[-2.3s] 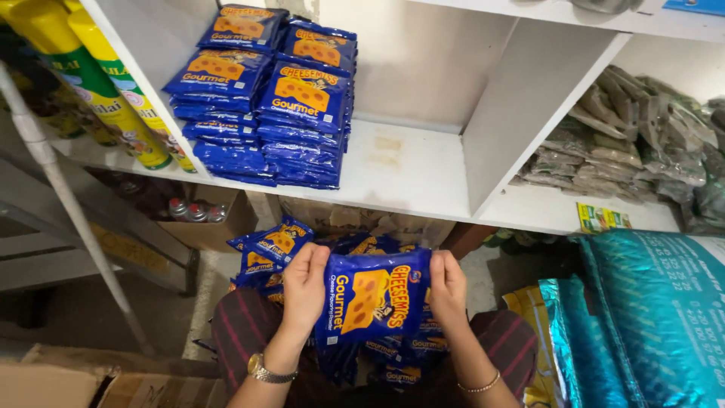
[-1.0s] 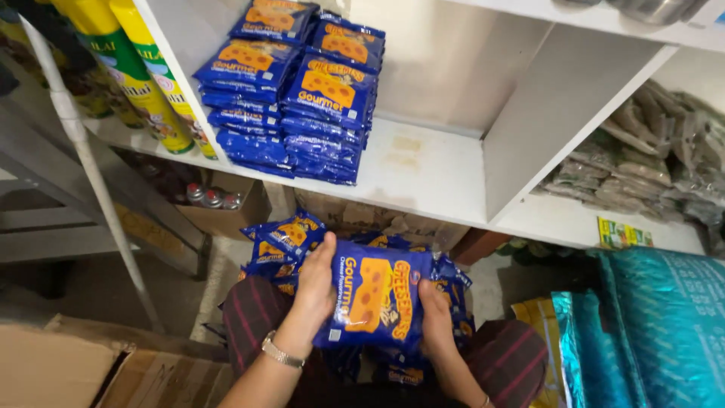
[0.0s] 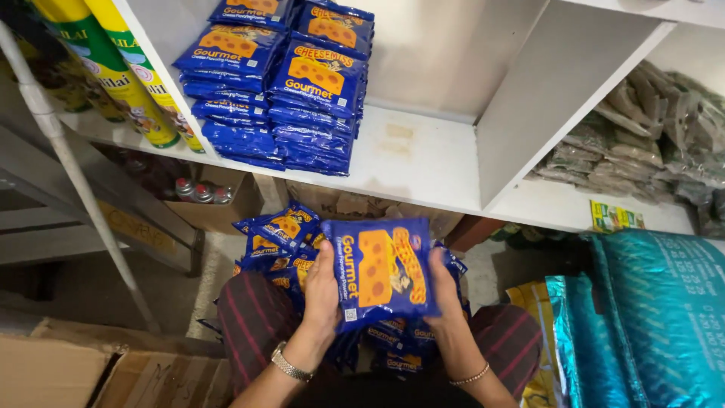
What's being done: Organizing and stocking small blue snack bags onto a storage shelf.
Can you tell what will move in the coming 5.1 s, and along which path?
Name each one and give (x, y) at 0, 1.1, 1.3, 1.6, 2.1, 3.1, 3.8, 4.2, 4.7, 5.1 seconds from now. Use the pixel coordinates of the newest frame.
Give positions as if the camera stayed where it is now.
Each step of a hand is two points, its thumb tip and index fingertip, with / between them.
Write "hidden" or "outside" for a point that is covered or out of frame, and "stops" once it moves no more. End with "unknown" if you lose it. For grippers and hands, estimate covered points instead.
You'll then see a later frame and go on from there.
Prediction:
blue Cheesemiss snack bag: (379, 272) (371, 288) (373, 284) (376, 286) (379, 298) (386, 291) (371, 295) (373, 295) (376, 292) (381, 286)
left hand: (325, 243)/(348, 244) (350, 272)/(360, 263) (355, 277)/(361, 265) (362, 284)/(372, 272) (359, 276)/(362, 263) (352, 253)/(365, 259) (347, 274)/(355, 279) (353, 280)/(359, 277) (353, 271)/(359, 269) (366, 282)/(363, 275)
right hand: (443, 251)/(405, 248) (385, 263)/(396, 254) (392, 260)/(395, 251) (390, 266)/(394, 259) (406, 261)/(405, 239) (421, 246)/(410, 248) (389, 289)/(391, 273) (391, 301)/(397, 273) (400, 292)/(403, 278) (398, 285)/(407, 268)

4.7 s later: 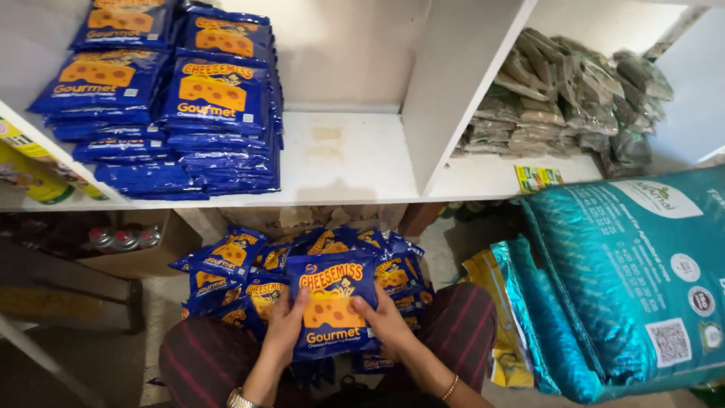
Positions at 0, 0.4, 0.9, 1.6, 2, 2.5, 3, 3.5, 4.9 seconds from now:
blue Cheesemiss snack bag: (332, 306) (336, 299) (348, 267) (311, 271) (313, 276) (326, 293) (336, 300) (345, 311) (343, 329)
left hand: (304, 291)/(311, 286) (319, 299)/(316, 292) (303, 298)/(319, 307) (293, 274)/(288, 264) (288, 280)/(286, 270) (302, 283)/(297, 276) (317, 287)/(316, 276) (317, 281)/(323, 280) (303, 275)/(323, 283)
right hand: (356, 300)/(358, 284) (351, 295)/(358, 274) (380, 266)/(372, 258) (372, 269)/(362, 264) (375, 265)/(369, 271) (363, 277)/(352, 265) (354, 285)/(348, 267) (363, 260)/(359, 261) (361, 267)/(345, 278)

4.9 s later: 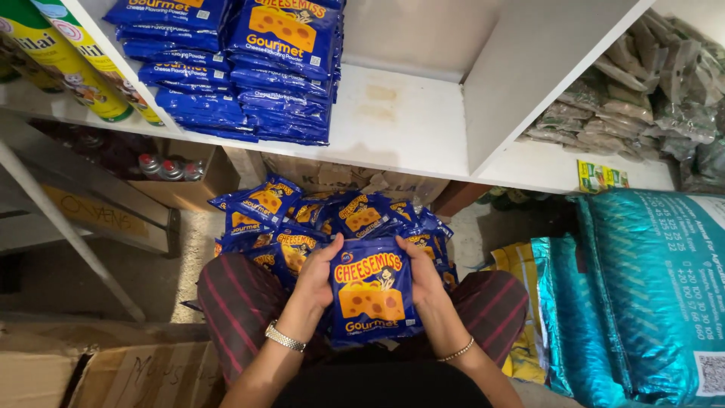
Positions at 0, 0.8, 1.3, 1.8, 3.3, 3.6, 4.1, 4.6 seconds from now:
blue Cheesemiss snack bag: (370, 292) (364, 251) (358, 260) (348, 271) outside outside outside hidden
left hand: (339, 234)/(357, 245) (338, 240)/(343, 250) (340, 240)/(344, 236) (337, 252)/(332, 243) outside outside outside (275, 42)/(280, 45)
right hand: (398, 236)/(379, 243) (378, 258)/(380, 236) (377, 257)/(378, 243) (365, 269)/(374, 244) outside outside outside (382, 52)/(388, 33)

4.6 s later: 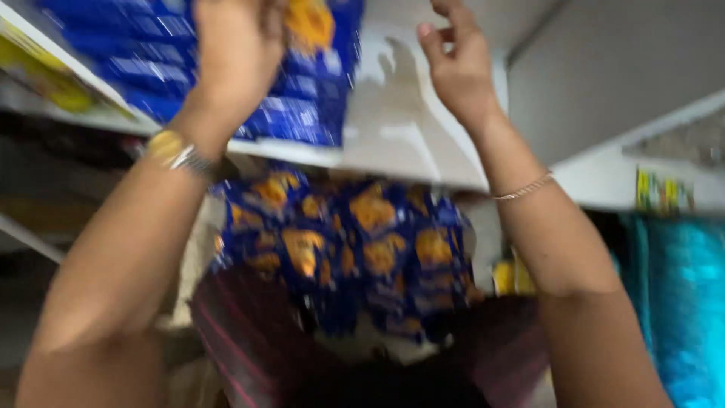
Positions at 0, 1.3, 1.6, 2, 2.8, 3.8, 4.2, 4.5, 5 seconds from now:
blue Cheesemiss snack bag: hidden (381, 282) (371, 277) (392, 295) (389, 273) (396, 259) (398, 253) (381, 268) (377, 288)
left hand: (271, 21)/(279, 24) (286, 243)/(285, 244) (337, 267)/(334, 268) (414, 281)/(415, 275) (341, 243)/(339, 238) (347, 281)/(346, 290) (349, 282)/(339, 293) (353, 274)/(358, 264) (349, 254)/(354, 248)
right hand: (422, 32)/(434, 3) (386, 281)/(387, 276) (375, 294)/(371, 263) (397, 294)/(403, 279) (416, 277)/(406, 261) (417, 294)/(418, 261) (418, 293)/(425, 256) (408, 306)/(414, 260) (400, 309)/(399, 269)

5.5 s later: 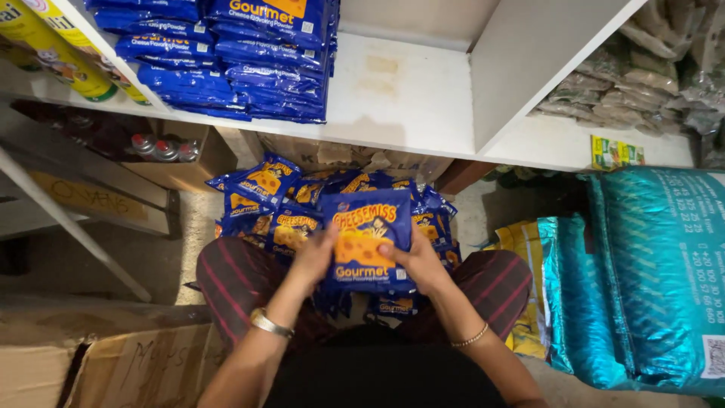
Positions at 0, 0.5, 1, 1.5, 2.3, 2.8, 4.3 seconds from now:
blue Cheesemiss snack bag: (366, 240) (362, 245) (375, 207) (382, 211) (386, 201) (372, 229) (370, 247)
left hand: (330, 222)/(337, 226) (334, 233)/(339, 236) (322, 230)/(339, 225) (337, 229)/(345, 239) (377, 257)/(379, 266) (330, 221)/(347, 218) (349, 230)/(355, 225)
right hand: (379, 247)/(385, 217) (378, 247)/(382, 230) (393, 232)/(405, 203) (414, 214)/(389, 207) (417, 210)/(395, 201) (401, 222)/(384, 216) (389, 249)/(387, 224)

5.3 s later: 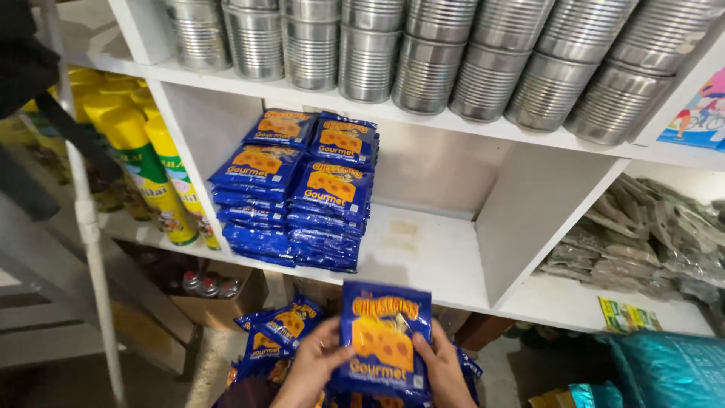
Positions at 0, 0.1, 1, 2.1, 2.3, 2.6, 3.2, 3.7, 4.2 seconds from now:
blue Cheesemiss snack bag: (383, 338) (381, 308) (342, 185) (337, 189) hidden hidden hidden hidden hidden
blue Cheesemiss snack bag: hidden hidden hidden hidden hidden hidden outside (457, 357) (438, 397)
left hand: (355, 350)/(352, 320) (347, 318)/(335, 288) (327, 184)/(322, 166) (359, 224)/(347, 188) (375, 261)/(368, 236) (388, 395)/(385, 378) outside outside (425, 395)/(412, 370)
right hand: (415, 333)/(412, 315) (411, 304)/(414, 285) (374, 178)/(385, 174) (396, 198)/(388, 202) (427, 250)/(411, 250) (430, 384)/(429, 385) outside (447, 374)/(457, 377) (447, 342)/(450, 331)

